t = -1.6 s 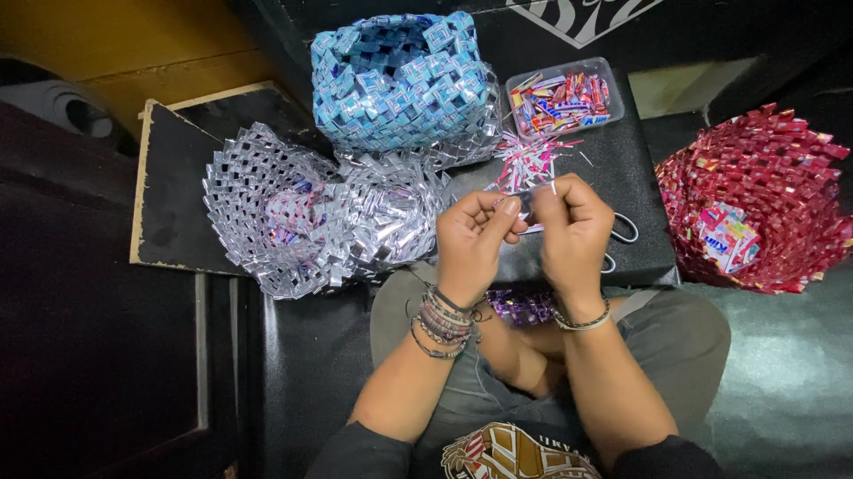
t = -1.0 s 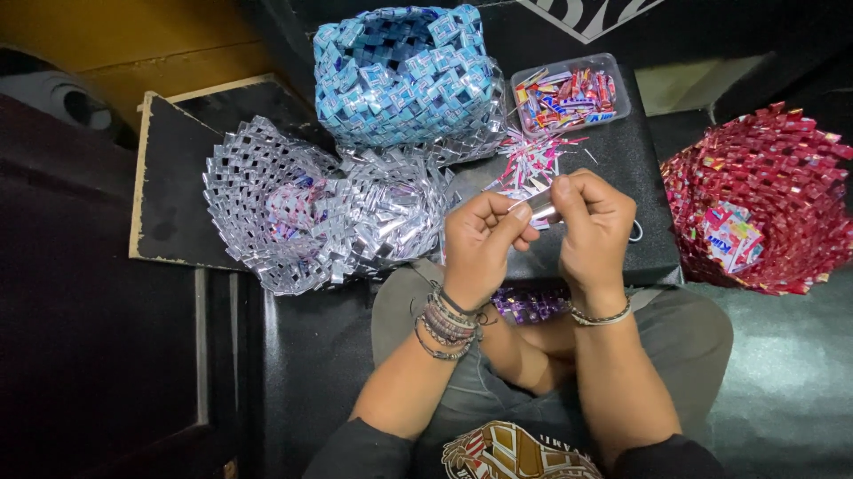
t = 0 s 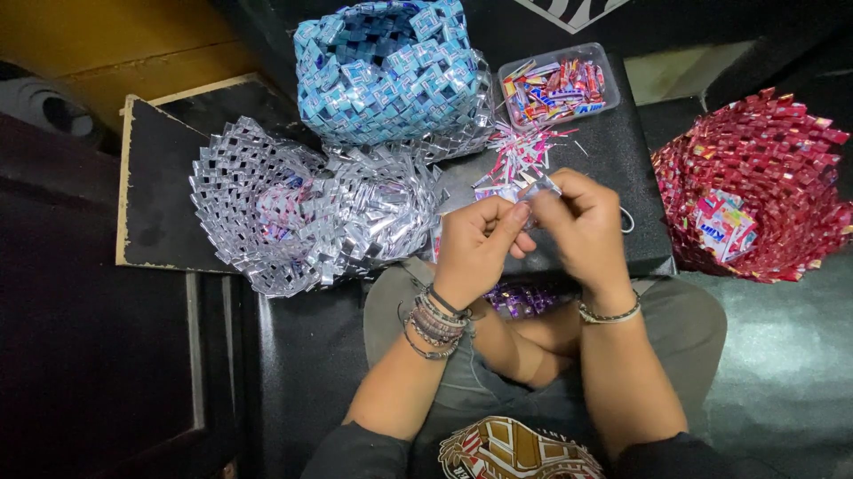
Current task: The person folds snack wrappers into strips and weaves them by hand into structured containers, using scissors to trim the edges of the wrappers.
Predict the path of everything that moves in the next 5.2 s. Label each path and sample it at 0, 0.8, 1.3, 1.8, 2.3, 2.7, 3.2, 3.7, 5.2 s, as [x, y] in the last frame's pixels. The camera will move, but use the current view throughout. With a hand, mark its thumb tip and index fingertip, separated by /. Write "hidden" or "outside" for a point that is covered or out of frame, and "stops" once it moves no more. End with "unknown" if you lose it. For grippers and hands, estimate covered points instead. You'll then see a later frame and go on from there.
silver foil snack wrapper: [536, 192] [544, 203] [541, 198] [530, 205] [516, 186] [484, 193] [458, 184] [448, 183] [462, 218]
left hand: [524, 205]/[528, 229] [534, 220]/[530, 232] [512, 199]/[517, 221] [503, 202]/[510, 214] [503, 202]/[509, 201] [482, 190]/[488, 191] [462, 181]/[466, 192] [447, 180]/[451, 192] [456, 186]/[447, 190]
right hand: [533, 192]/[536, 213] [573, 169]/[565, 216] [581, 168]/[568, 212] [553, 195]/[548, 181] [549, 196]/[556, 169] [511, 207]/[498, 175] [491, 202]/[473, 178] [484, 194]/[461, 173] [464, 253]/[488, 233]

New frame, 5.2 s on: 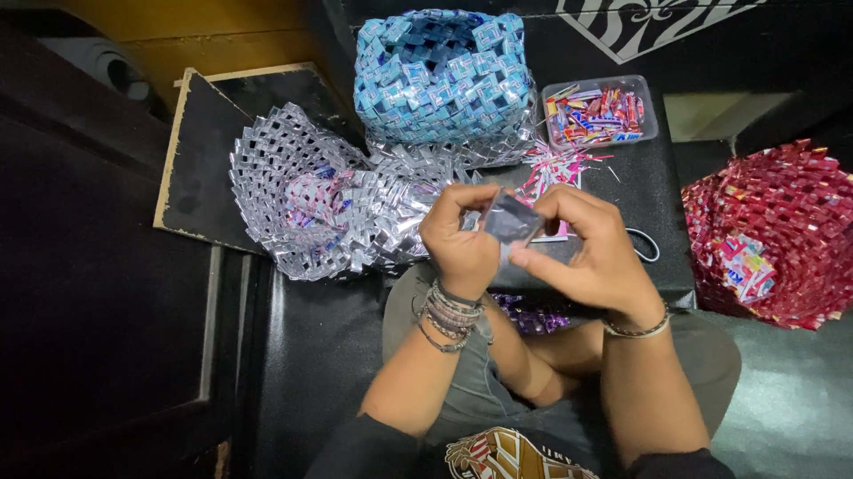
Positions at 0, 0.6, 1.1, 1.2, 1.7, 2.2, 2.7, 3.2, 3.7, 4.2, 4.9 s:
silver foil snack wrapper: [512, 220] [518, 218] [523, 224] [526, 225] [526, 239] [536, 273] [530, 307] [526, 263] [556, 252] [553, 237] [511, 234]
left hand: [509, 188]/[500, 191] [496, 191]/[490, 208] [497, 202]/[507, 206] [502, 201]/[508, 203] [527, 224]/[518, 223] [541, 264]/[530, 264] [533, 312]/[508, 291] [510, 267]/[494, 258] [540, 265]/[539, 249] [523, 240]/[549, 209] [502, 204]/[502, 206]
right hand: [510, 253]/[536, 237] [538, 208]/[545, 188] [548, 215]/[548, 205] [552, 217]/[551, 207] [537, 226]/[545, 230] [542, 279]/[546, 259] [542, 326]/[560, 323] [548, 271]/[548, 263] [560, 251]/[568, 221] [575, 236]/[572, 211] [531, 238]/[526, 200]

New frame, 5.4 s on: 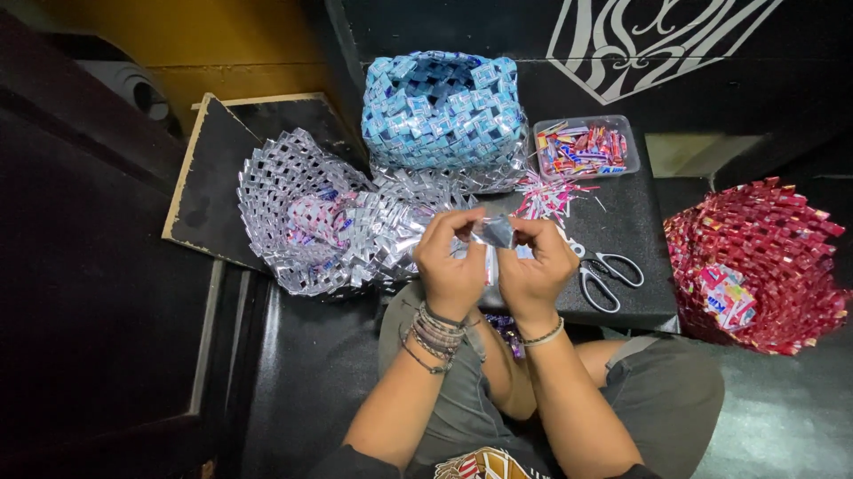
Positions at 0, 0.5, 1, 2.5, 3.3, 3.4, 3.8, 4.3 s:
silver foil snack wrapper: [494, 232] [483, 229] [495, 242] [516, 255] [508, 268] [510, 268] [524, 275] [527, 280]
left hand: [475, 221]/[482, 213] [463, 221]/[466, 217] [479, 224]/[479, 233] [496, 248]/[505, 241] [511, 273]/[485, 251] [516, 261]/[484, 252] [520, 258]/[514, 257] [512, 256]/[522, 255]
right hand: [505, 222]/[509, 220] [504, 235]/[496, 215] [525, 229]/[509, 244] [529, 246]/[537, 264] [542, 258]/[543, 264] [527, 248]/[541, 265] [538, 253]/[552, 260] [534, 258]/[544, 264]

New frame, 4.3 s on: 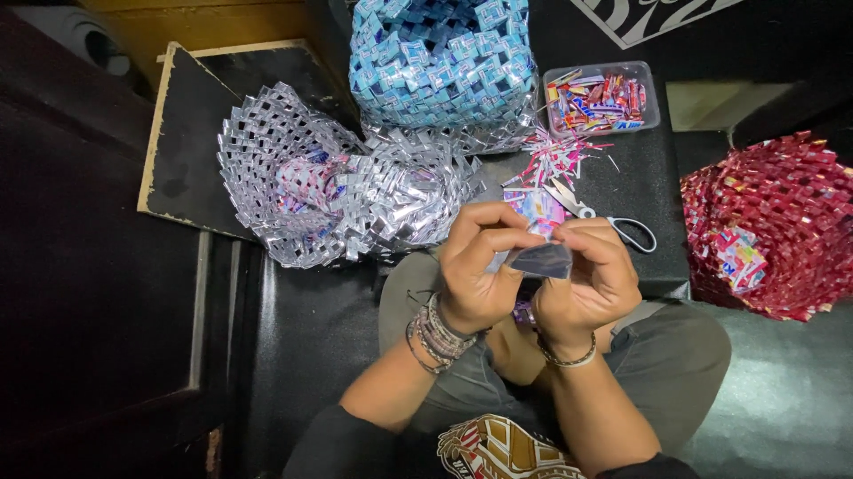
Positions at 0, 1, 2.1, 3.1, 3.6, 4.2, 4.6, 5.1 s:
silver foil snack wrapper: [541, 259] [568, 306] [548, 270] [521, 157] [523, 166] [529, 171] stops
left hand: [526, 234]/[538, 232] [559, 313]/[544, 292] [528, 264]/[519, 268] [514, 153]/[519, 148] [499, 152]/[510, 152] [524, 167]/[521, 158] [523, 169]/[523, 162] [510, 161]/[523, 153]
right hand: [549, 233]/[559, 239] [564, 334]/[606, 311] [566, 270]/[579, 271] [527, 151]/[533, 150] [553, 150]/[545, 165] [563, 159]/[551, 160] [536, 166]/[534, 163] [553, 162]/[549, 155]

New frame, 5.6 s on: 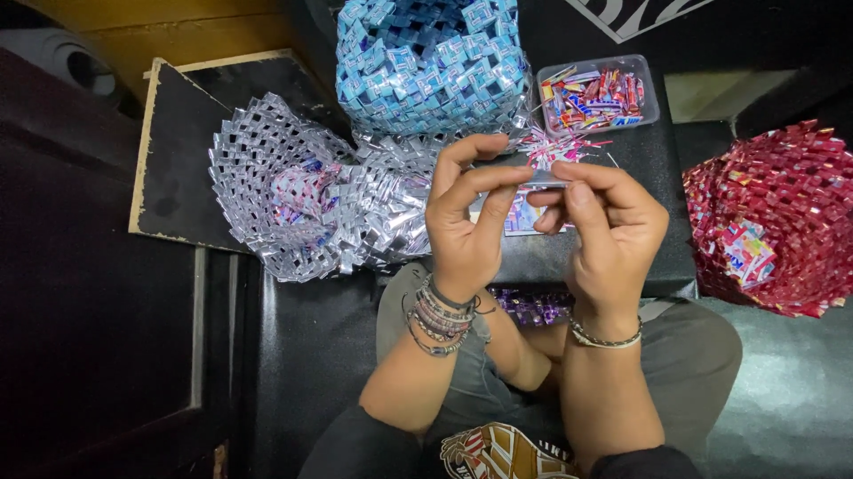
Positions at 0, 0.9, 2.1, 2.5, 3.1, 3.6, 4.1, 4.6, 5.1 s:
silver foil snack wrapper: [540, 180] [547, 187] [545, 192] [531, 198] [535, 204] [545, 214] [552, 215] [546, 210] [541, 192]
left hand: [513, 178]/[526, 166] [537, 191]/[532, 179] [542, 198]/[539, 181] [521, 202]/[521, 186] [512, 206]/[518, 194] [534, 205]/[540, 205] [542, 213]/[541, 231] [536, 206]/[536, 218] [513, 184]/[520, 200]
right hand: [572, 184]/[558, 165] [538, 193]/[545, 167] [543, 202]/[543, 179] [542, 202]/[536, 184] [569, 204]/[554, 190] [565, 213]/[559, 212] [572, 210]/[556, 206] [554, 206]/[557, 209] [571, 184]/[567, 195]

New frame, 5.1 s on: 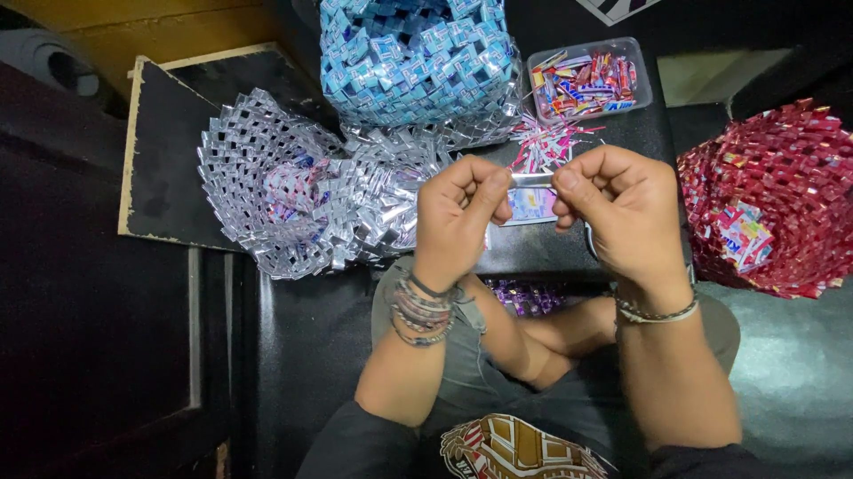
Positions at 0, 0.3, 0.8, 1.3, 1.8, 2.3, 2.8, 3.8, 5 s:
silver foil snack wrapper: [532, 180] [513, 181] [517, 192] [522, 193] [508, 187] [520, 192] [513, 197] [542, 176] [544, 180]
left hand: [502, 172]/[510, 188] [528, 175]/[530, 173] [495, 176]/[520, 198] [508, 176]/[535, 188] [476, 180]/[508, 208] [500, 169]/[519, 202] [486, 168]/[515, 184] [535, 184]/[540, 176] [532, 177]/[525, 138]
right hand: [562, 171]/[558, 182] [545, 174]/[543, 185] [544, 186]/[541, 200] [547, 173]/[520, 211] [531, 184]/[527, 226] [531, 193]/[528, 242] [536, 206]/[526, 239] [579, 178]/[580, 155] [564, 197]/[566, 204]

